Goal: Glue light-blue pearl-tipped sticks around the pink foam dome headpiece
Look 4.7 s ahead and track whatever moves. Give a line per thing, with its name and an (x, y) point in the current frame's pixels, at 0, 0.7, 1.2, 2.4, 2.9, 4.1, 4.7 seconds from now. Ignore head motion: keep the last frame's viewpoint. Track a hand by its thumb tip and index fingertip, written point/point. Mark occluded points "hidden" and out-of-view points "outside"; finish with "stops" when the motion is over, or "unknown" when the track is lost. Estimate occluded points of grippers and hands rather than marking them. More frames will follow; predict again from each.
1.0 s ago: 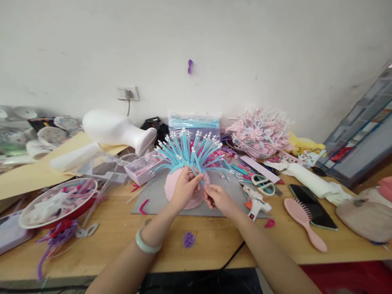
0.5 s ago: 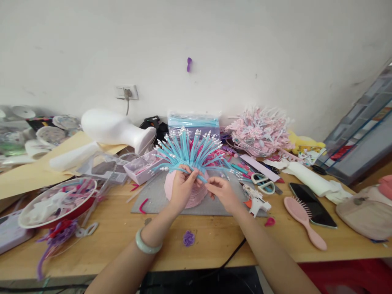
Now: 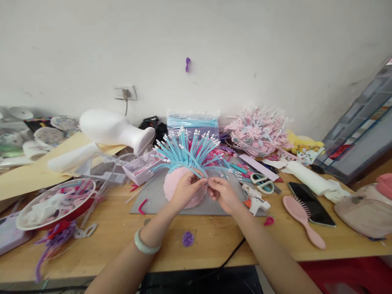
left hand: (206, 180)/(204, 178) (205, 178)/(199, 182) (208, 181)/(207, 178) (197, 170)/(190, 182) (198, 173)/(190, 186) (205, 180)/(197, 188) (203, 176)/(196, 185)
right hand: (207, 181)/(208, 187) (206, 181)/(209, 185) (208, 184)/(209, 188) (200, 188)/(200, 196) (198, 188)/(203, 196) (203, 186)/(207, 193) (201, 186)/(204, 193)

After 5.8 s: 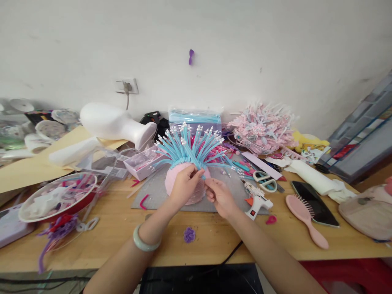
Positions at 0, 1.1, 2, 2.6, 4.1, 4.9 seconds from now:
bunch of light-blue pearl-tipped sticks: (196, 163) (200, 159) (216, 164) (230, 171) (229, 178) (225, 181)
left hand: (202, 171)/(196, 179) (205, 173)/(199, 181) (210, 182)/(210, 188) (208, 179)/(207, 186) (208, 180)/(205, 187) (206, 183)/(204, 192)
right hand: (205, 180)/(208, 186) (204, 180)/(205, 185) (211, 175)/(213, 177) (217, 171)/(218, 174) (210, 181)/(211, 185) (209, 182)/(209, 186)

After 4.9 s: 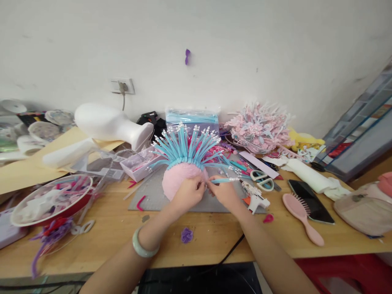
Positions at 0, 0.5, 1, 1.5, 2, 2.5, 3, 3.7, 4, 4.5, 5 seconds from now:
bunch of light-blue pearl-tipped sticks: (222, 180) (207, 163) (191, 141) (184, 142) (188, 142) (186, 141) (166, 122) (148, 118) (140, 116) (151, 117) (155, 118)
white hot glue gun: (257, 200) (257, 200) (257, 200) (257, 200) (257, 200) (257, 200) (251, 197) (238, 168) (214, 156) (206, 159) (208, 160)
left hand: (203, 182)/(201, 191) (204, 167)/(206, 161) (191, 142)/(188, 147) (187, 139)/(184, 147) (190, 141)/(189, 147) (189, 141)/(187, 147) (171, 128)/(168, 135) (154, 123)/(154, 130) (146, 119)/(146, 126) (157, 123)/(156, 131) (160, 124)/(159, 132)
right hand: (206, 181)/(206, 186) (199, 169)/(201, 174) (187, 152)/(193, 156) (196, 167)/(191, 164) (193, 168)/(188, 161) (195, 169)/(190, 166) (247, 198)/(258, 213) (235, 168)/(230, 172) (210, 165)/(214, 172) (204, 168)/(208, 177) (205, 170)/(207, 178)

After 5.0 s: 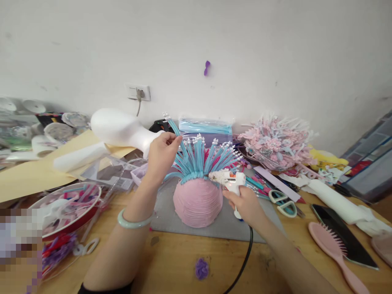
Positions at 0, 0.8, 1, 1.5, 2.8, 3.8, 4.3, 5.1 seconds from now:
bunch of light-blue pearl-tipped sticks: (176, 131) (203, 152) (205, 153) (205, 155) (205, 155) hidden hidden hidden
white hot glue gun: (231, 181) (245, 186) (248, 190) (264, 201) (278, 212) (319, 222) (336, 227) (324, 222)
left hand: (181, 138)/(178, 145) (205, 153)/(202, 160) (207, 155)/(204, 161) (206, 156)/(204, 162) (200, 156)/(198, 164) (221, 209)/(224, 205) (260, 217)/(261, 205) (110, 194)/(113, 193)
right hand: (224, 191)/(225, 199) (234, 193)/(240, 207) (237, 196)/(238, 208) (253, 203)/(254, 219) (264, 213)/(273, 234) (309, 219)/(301, 218) (322, 223)/(304, 225) (306, 217)/(302, 216)

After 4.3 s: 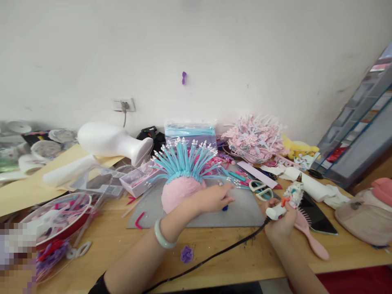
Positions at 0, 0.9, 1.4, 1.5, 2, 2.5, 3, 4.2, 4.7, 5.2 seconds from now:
white hot glue gun: (289, 199) (281, 197) (262, 197) (259, 201) (253, 207) stops
left hand: (234, 202)/(236, 192) (98, 196)/(101, 196) (208, 207)/(217, 210) (215, 207)/(217, 211) (206, 206)/(204, 212) (207, 208)/(206, 213) (209, 210)/(207, 215) stops
right hand: (285, 200)/(273, 204) (274, 197)/(272, 198) (253, 199)/(256, 211) (249, 203)/(255, 215) (232, 185)/(234, 180) (218, 167)/(218, 170) (214, 164)/(216, 164) (213, 155)/(213, 154) (212, 157)/(213, 154) (217, 130)/(207, 142)

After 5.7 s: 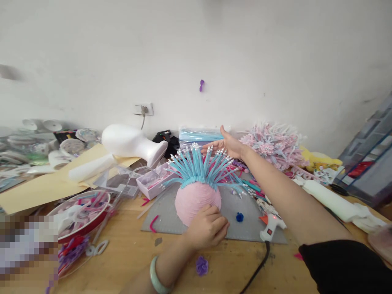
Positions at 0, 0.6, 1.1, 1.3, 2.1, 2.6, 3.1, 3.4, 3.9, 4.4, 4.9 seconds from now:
left hand: (228, 224)/(223, 230) (228, 224)/(225, 229) (228, 224)/(225, 228) (228, 224)/(225, 228) (204, 193)/(202, 180) (203, 194)/(203, 182) (204, 194)/(203, 181) (205, 196)/(205, 182) (220, 216)/(226, 210) (219, 218)/(226, 215) (226, 212)/(233, 216)
right hand: (222, 126)/(207, 148) (189, 147)/(197, 148) (203, 148)/(201, 147) (205, 146)/(202, 146) (205, 150)/(200, 149) (203, 150)/(198, 149) (201, 148)/(196, 145) (201, 142)/(199, 141) (254, 186)/(259, 193) (236, 181)/(240, 181) (257, 168)/(254, 164)

